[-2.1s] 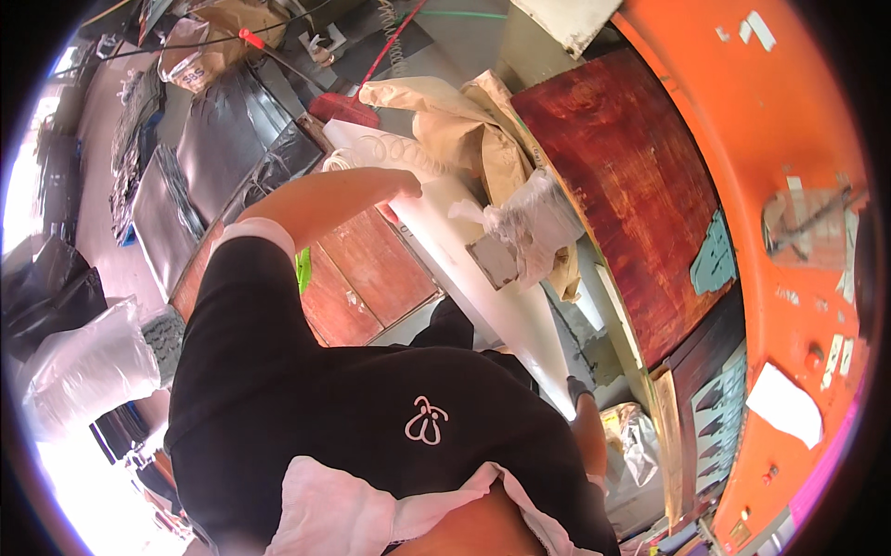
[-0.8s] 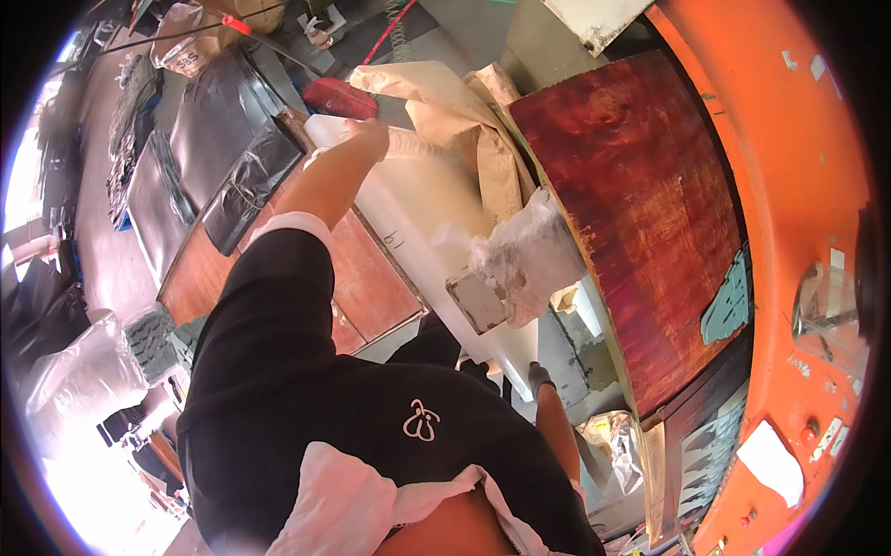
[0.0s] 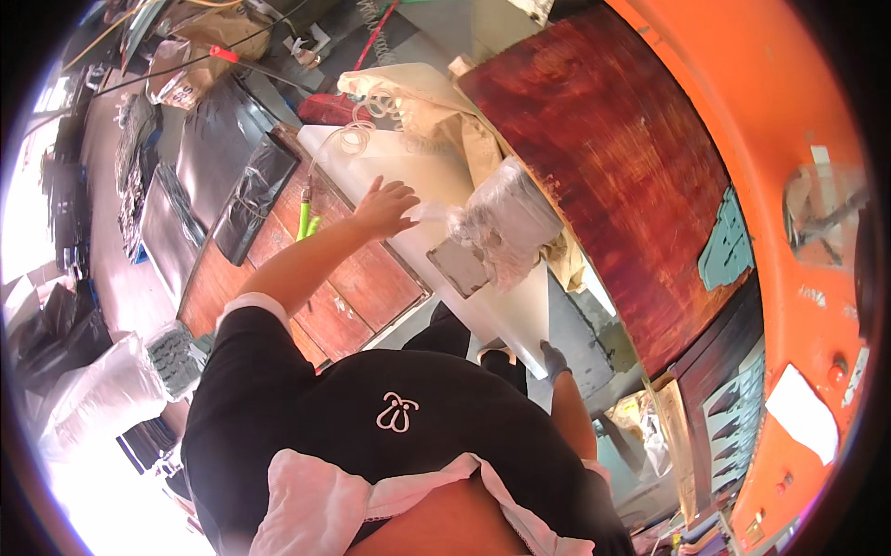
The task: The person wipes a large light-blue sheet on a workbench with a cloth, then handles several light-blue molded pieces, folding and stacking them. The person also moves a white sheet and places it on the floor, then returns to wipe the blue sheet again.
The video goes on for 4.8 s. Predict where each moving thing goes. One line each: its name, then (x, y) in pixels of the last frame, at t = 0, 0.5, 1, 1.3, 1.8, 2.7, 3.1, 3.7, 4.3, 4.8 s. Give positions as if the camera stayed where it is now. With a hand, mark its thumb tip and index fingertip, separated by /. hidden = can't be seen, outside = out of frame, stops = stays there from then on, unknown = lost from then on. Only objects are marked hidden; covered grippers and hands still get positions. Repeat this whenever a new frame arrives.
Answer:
large white plastic board: (439, 229) (440, 233) (424, 218) (415, 208) (383, 212) (386, 214) (402, 221) (402, 244) stops
green air gun with coiled hose: (306, 222) (306, 222) (306, 222) (306, 222) (313, 231) (323, 242) (303, 251) (270, 267) hidden hidden
left hand: (410, 226)/(416, 199) (447, 264)/(448, 239) (421, 249)/(418, 217) (427, 211)/(418, 185) (332, 144)/(328, 140) (365, 206)/(363, 199) (353, 203)/(349, 194) (313, 235)/(317, 227) (342, 229)/(323, 203) (342, 191)/(345, 193)
right hand: (541, 340)/(540, 350) (538, 335)/(532, 335) (512, 305)/(508, 306) (512, 303)/(517, 296) (558, 284)/(568, 275) (550, 279)/(562, 271) (541, 285)/(553, 276) (539, 342)/(548, 336) (544, 346)/(550, 345) (538, 346)/(544, 347)

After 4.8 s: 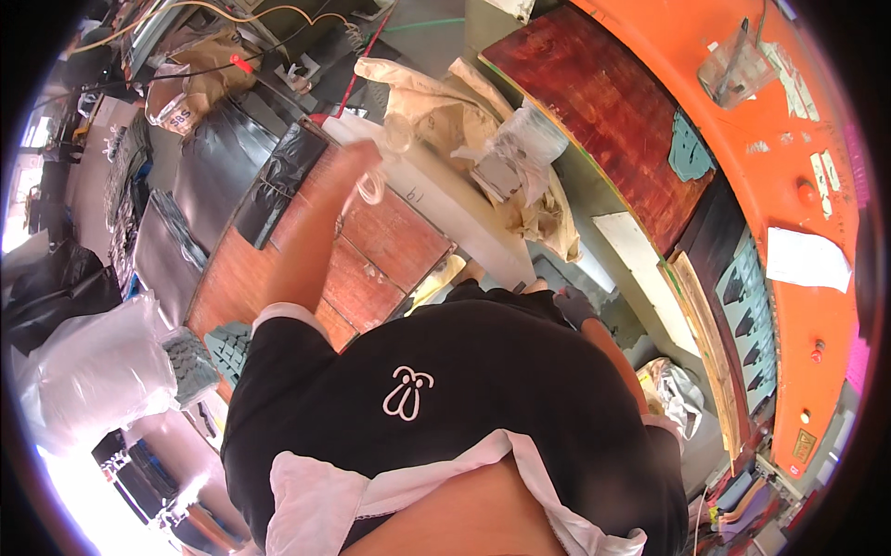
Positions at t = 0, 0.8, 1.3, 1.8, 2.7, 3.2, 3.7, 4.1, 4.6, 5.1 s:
green air gun with coiled hose: hidden (391, 305) (277, 340) (313, 268) hidden hidden hidden (309, 290) stops
red wooden sliding table with black mat: (689, 236) (689, 236) (689, 236) (689, 236) (701, 271) (718, 305) (714, 315) (695, 358) (640, 382) (632, 378)
large light-blue sheet with cutouts: (749, 320) (749, 320) (749, 320) (749, 320) (749, 320) (749, 320) (749, 320) (749, 320) (672, 341) (672, 389)
left hand: (376, 156)/(378, 159) (155, 302)/(172, 278) (176, 250)/(170, 260) (436, 282)/(440, 277) (604, 306)/(618, 289) (679, 293)/(685, 270) (678, 306)/(668, 292) (620, 367)/(604, 372) (526, 415)/(518, 409) (574, 411)/(569, 409)
right hand: (554, 297)/(559, 300) (537, 279)/(541, 277) (555, 277)/(559, 277) (539, 286)/(548, 285) (711, 377)/(724, 380) (724, 376)/(725, 378) (715, 399)/(715, 400) (671, 461)/(669, 462) (670, 483)/(676, 482) (666, 497)/(659, 493)

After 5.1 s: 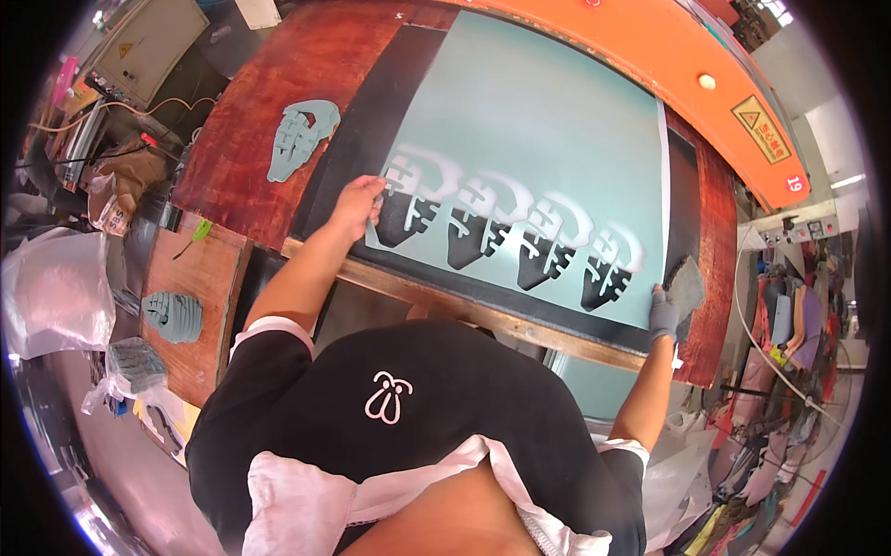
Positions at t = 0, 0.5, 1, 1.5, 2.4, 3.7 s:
large light-blue sheet with cutouts: (536, 167) (527, 197) (525, 199) (529, 204) (536, 179) (536, 179)
gray shoe-shaped cutting die: (684, 289) (684, 289) (684, 289) (684, 289) (675, 292) (456, 137)
left hand: (383, 179)/(383, 184) (374, 192)/(378, 197) (390, 169)/(377, 174) (410, 178)/(400, 161) (404, 180)/(405, 158) (397, 186)/(402, 166)
right hand: (657, 286)/(650, 296) (651, 308)/(645, 315) (652, 280)/(648, 286) (652, 280)/(651, 286) (673, 280)/(691, 282) (465, 162)/(495, 139)

